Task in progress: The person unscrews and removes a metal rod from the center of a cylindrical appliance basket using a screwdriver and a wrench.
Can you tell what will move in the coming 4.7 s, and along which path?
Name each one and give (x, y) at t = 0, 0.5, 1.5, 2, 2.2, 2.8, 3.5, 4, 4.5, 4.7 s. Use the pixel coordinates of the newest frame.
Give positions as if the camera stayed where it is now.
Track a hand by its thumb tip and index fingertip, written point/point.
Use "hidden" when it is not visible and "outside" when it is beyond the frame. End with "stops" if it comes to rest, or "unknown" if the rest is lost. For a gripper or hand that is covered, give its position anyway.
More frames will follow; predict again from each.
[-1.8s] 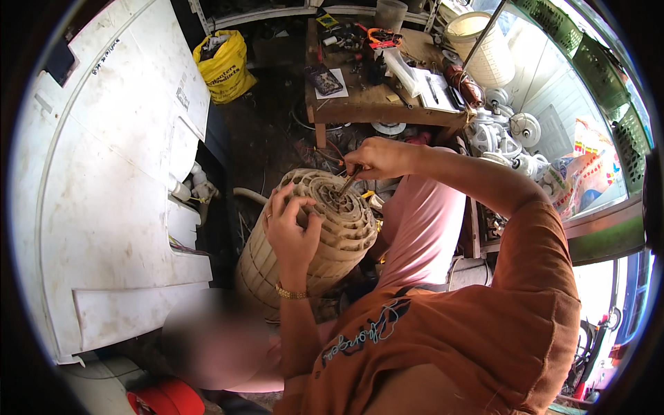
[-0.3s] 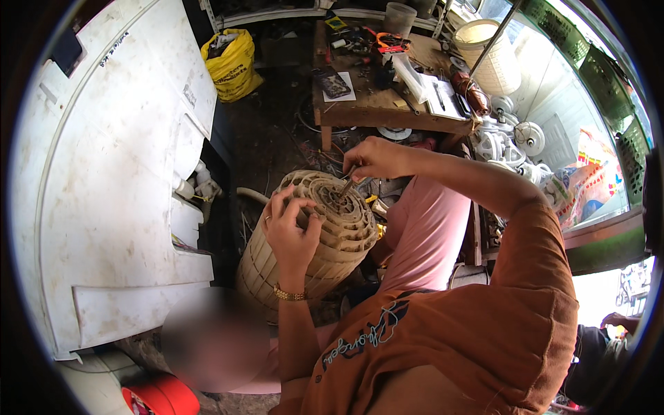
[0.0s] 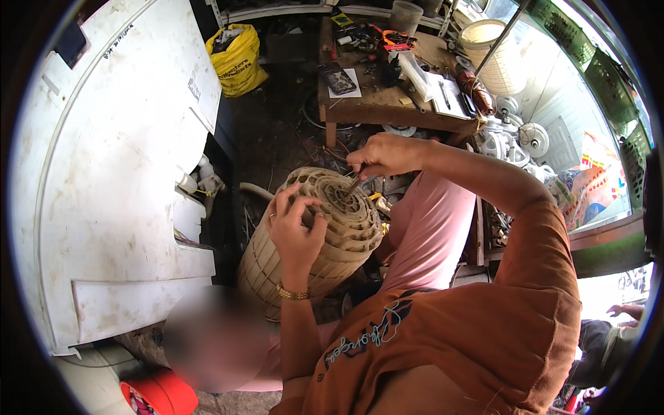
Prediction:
left hand: (318, 216)/(318, 206) (324, 218)/(323, 209) (321, 223)/(321, 215) (321, 228)/(322, 221) (323, 227)/(324, 220) (323, 229)/(324, 222) (325, 229)/(327, 223) (324, 236)/(324, 229) (328, 237)/(329, 230) (328, 240)/(331, 234)
right hand: (363, 179)/(360, 171) (357, 199)/(361, 193) (366, 191)/(370, 192) (372, 187)/(376, 190) (362, 197)/(364, 199) (365, 197)/(367, 198) (367, 200)/(368, 200) (367, 204)/(369, 202) (375, 202)/(377, 199) (371, 211)/(374, 210)

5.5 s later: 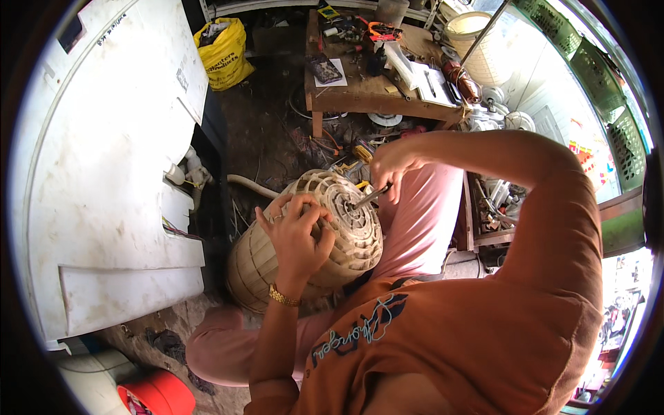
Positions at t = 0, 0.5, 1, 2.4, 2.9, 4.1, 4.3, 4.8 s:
beige cylindrical spin basket with metal shaft: (306, 241) (308, 243) (316, 239) (294, 208) (297, 206) (298, 214) (301, 217) (310, 228)
dirty beige rag: hidden hidden hidden (397, 234) (337, 109) (336, 146) (407, 126) hidden
left hand: (322, 230)/(325, 225) (324, 230)/(326, 225) (322, 228)/(325, 223) (266, 158)/(267, 153) (285, 156)/(286, 152) (288, 180)/(289, 174) (283, 186)/(285, 180) (289, 217)/(290, 208)
right hand: (373, 191)/(372, 193) (373, 194)/(374, 191) (400, 163)/(402, 164) (379, 204)/(380, 202) (345, 119)/(336, 120) (343, 133)/(334, 132) (440, 88)/(435, 82) (417, 101)/(419, 98)

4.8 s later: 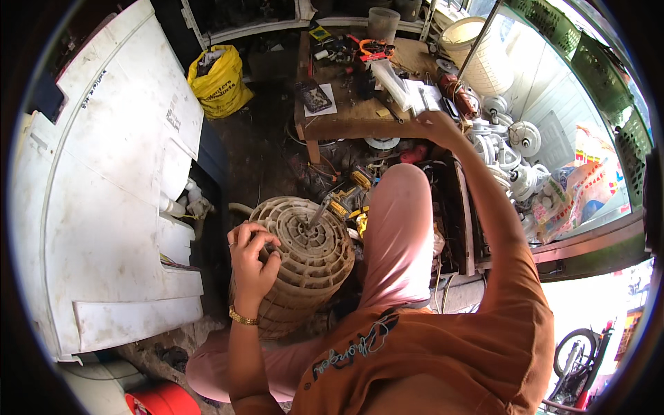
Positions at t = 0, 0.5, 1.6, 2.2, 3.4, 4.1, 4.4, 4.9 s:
beige cylindrical spin basket with metal shaft: (294, 265) (288, 252) (274, 265) (273, 269) (275, 275) stops
small piece of sandpaper: (383, 112) hidden (344, 205) (343, 217) (332, 228) (340, 234) (343, 234) (362, 225)
left hand: (274, 254)/(275, 246) (283, 242)/(282, 234) (290, 246)/(290, 241) (294, 249)/(293, 245) (301, 261)/(300, 255) (304, 265)/(304, 258) stops
right hand: (411, 127)/(415, 122) (390, 119)/(391, 115) (346, 210)/(344, 202) (347, 218)/(350, 211) (342, 232)/(343, 226) (339, 236)/(346, 234) (341, 233)/(353, 232) (353, 225)/(366, 224)

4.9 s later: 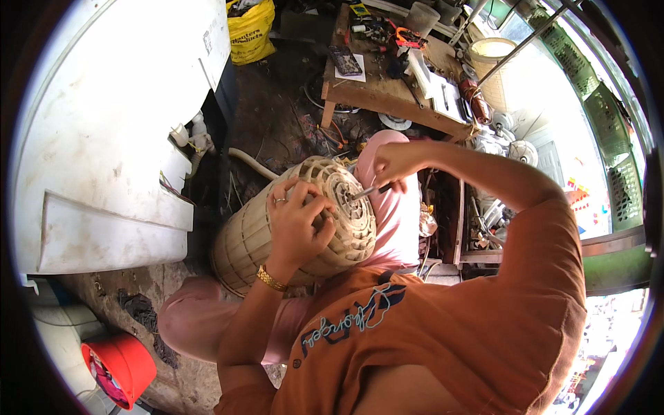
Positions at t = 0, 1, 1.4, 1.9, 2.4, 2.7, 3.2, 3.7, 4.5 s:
small piece of sandpaper: (384, 188) (372, 188) (377, 183) (372, 185) (377, 181) (370, 189) (366, 182) (373, 192) (371, 191)
left hand: (330, 219)/(331, 212) (325, 210)/(327, 204) (326, 211)/(328, 206) (325, 209)/(328, 204) (321, 208)/(324, 203) (323, 210)/(324, 204) (324, 210)/(326, 204) (326, 215)/(327, 208) (324, 217)/(326, 210)
right hand: (377, 186)/(387, 187) (373, 189)/(384, 191) (371, 177)/(376, 181) (370, 188)/(369, 183) (383, 186)/(381, 180) (372, 188)/(371, 186) (370, 188)/(370, 182) (371, 191)/(374, 189) (369, 191)/(373, 189)

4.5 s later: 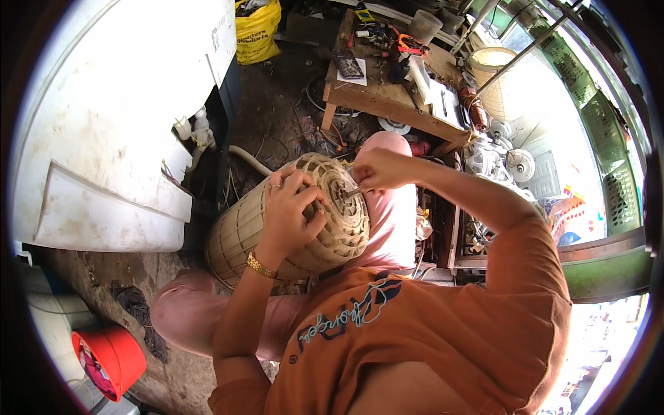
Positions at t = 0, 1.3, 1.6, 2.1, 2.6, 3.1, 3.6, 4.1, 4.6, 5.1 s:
small piece of sandpaper: (364, 189) (382, 204) (384, 204) (380, 204) (380, 205) (383, 204) (374, 207) (385, 205) (360, 209) (418, 182)
left hand: (317, 211)/(319, 204) (328, 242)/(333, 233) (328, 243)/(332, 234) (330, 241)/(334, 233) (329, 240)/(334, 233) (329, 242)/(333, 235) (330, 239)/(334, 233) (329, 240)/(334, 232) (327, 238)/(331, 231) (316, 218)/(317, 209)
right hand: (363, 188)/(366, 187) (374, 198)/(380, 202) (377, 199)/(382, 205) (365, 204)/(372, 211) (373, 202)/(379, 205) (371, 204)/(379, 206) (370, 205)/(384, 206) (372, 204)/(383, 206) (360, 210)/(376, 209) (409, 177)/(415, 179)

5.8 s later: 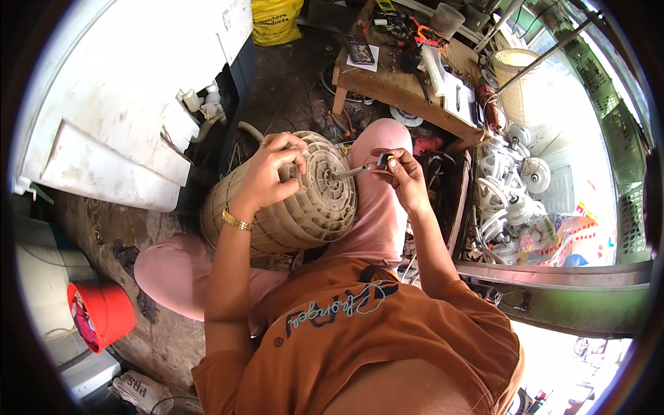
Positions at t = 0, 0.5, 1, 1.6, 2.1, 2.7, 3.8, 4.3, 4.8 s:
beige cylindrical spin basket with metal shaft: (282, 197) (273, 207) (300, 190) (289, 176) stops
small piece of sandpaper: (383, 161) (380, 151) (389, 150) (374, 116) (383, 156) (383, 161) (368, 163) (369, 167) (384, 165)
left hand: (290, 179)/(292, 173) (294, 182)/(294, 169) (329, 132)/(336, 115) (307, 134)/(310, 114) (315, 132)/(317, 113) (319, 134)/(324, 115) (315, 138)/(322, 116) stops
right hand: (389, 161)/(384, 156) (392, 152)/(383, 149) (389, 151)/(385, 145) (378, 119)/(376, 117) (381, 157)/(385, 157) (376, 163)/(380, 158) (372, 168)/(376, 162) (375, 166)/(379, 162) (383, 164)/(387, 160)

